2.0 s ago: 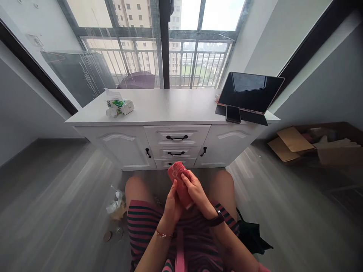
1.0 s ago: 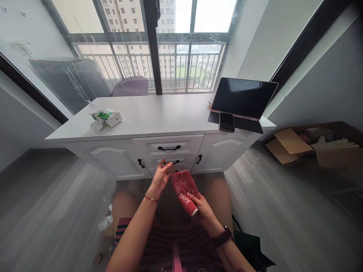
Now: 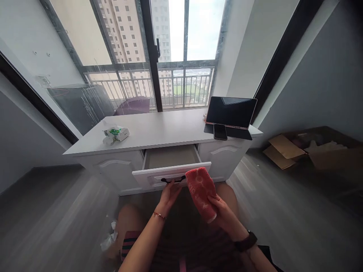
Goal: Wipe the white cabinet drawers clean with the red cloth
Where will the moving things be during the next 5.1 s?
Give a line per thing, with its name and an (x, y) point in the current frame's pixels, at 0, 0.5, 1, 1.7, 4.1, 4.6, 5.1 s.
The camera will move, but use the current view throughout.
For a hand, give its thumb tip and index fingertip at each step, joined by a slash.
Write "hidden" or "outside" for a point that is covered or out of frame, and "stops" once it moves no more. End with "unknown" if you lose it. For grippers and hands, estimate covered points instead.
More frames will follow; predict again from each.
red patterned cloth: (201, 194) (186, 224) (160, 210) (161, 199) (183, 163) (173, 174) (168, 154)
white drawer with black handle: (173, 176) (173, 177) (171, 173) (177, 180) (178, 182) (176, 184) (177, 181)
left hand: (175, 181)/(174, 180) (179, 247)/(183, 189) (157, 209)/(164, 202) (158, 196)/(160, 190) (184, 167)/(191, 162) (170, 183)/(181, 180) (162, 157)/(171, 154)
right hand: (207, 195)/(203, 189) (192, 233)/(182, 219) (183, 166)/(182, 163) (181, 175)/(181, 174) (183, 181)/(182, 176) stops

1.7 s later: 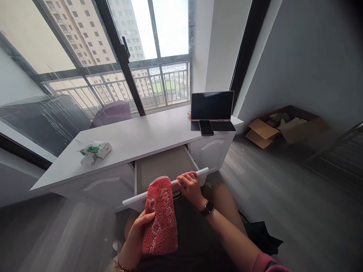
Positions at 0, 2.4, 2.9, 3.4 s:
red patterned cloth: (160, 217) (176, 167) (169, 180) (160, 160)
left hand: (157, 215)/(157, 206) (178, 171)/(184, 164) (168, 190)/(178, 185) (154, 164)/(163, 159)

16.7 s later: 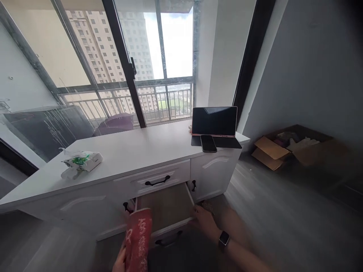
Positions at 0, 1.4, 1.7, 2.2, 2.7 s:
red patterned cloth: hidden hidden (171, 214) (137, 230) (162, 223)
white drawer with black handle: (167, 234) (167, 213) (163, 215) (165, 214) (165, 211)
right hand: (191, 222)/(191, 217) (190, 198)/(192, 197) (191, 191)/(193, 199) stops

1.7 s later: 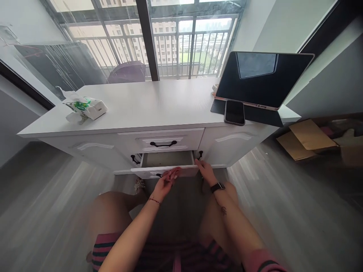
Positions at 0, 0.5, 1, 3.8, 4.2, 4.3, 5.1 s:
red patterned cloth: (171, 174) (140, 178) (162, 178) (160, 183) (157, 217) (158, 216) (148, 221)
white drawer with black handle: (163, 173) (166, 172) (166, 171) (162, 159) stops
left hand: (171, 179)/(173, 167) (141, 178)/(136, 176) (174, 176)/(167, 174) (160, 193)/(155, 178) unknown
right hand: (196, 160)/(195, 166) (194, 159)/(196, 167) (193, 158)/(196, 167) (167, 186)/(166, 180) (165, 210)/(167, 187) (161, 218)/(168, 191) (154, 217)/(156, 205)

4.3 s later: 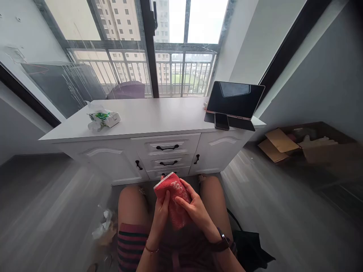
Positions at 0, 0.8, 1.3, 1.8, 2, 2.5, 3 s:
red patterned cloth: (174, 198) (167, 201) (165, 194) (157, 199) (158, 201) (152, 190) (144, 175)
white drawer with black handle: (167, 146) (167, 146) (167, 146) (167, 146) (168, 148) (168, 169) (171, 180)
left hand: (169, 190)/(170, 185) (165, 187)/(162, 177) (165, 193)/(167, 190) (157, 202)/(154, 200) (159, 204)/(156, 201) unknown
right hand: (177, 197)/(179, 179) (172, 197)/(171, 190) (170, 183)/(175, 169) (167, 152)/(167, 148) (167, 154)/(168, 151) (169, 177)/(168, 174) (170, 191)/(167, 187)

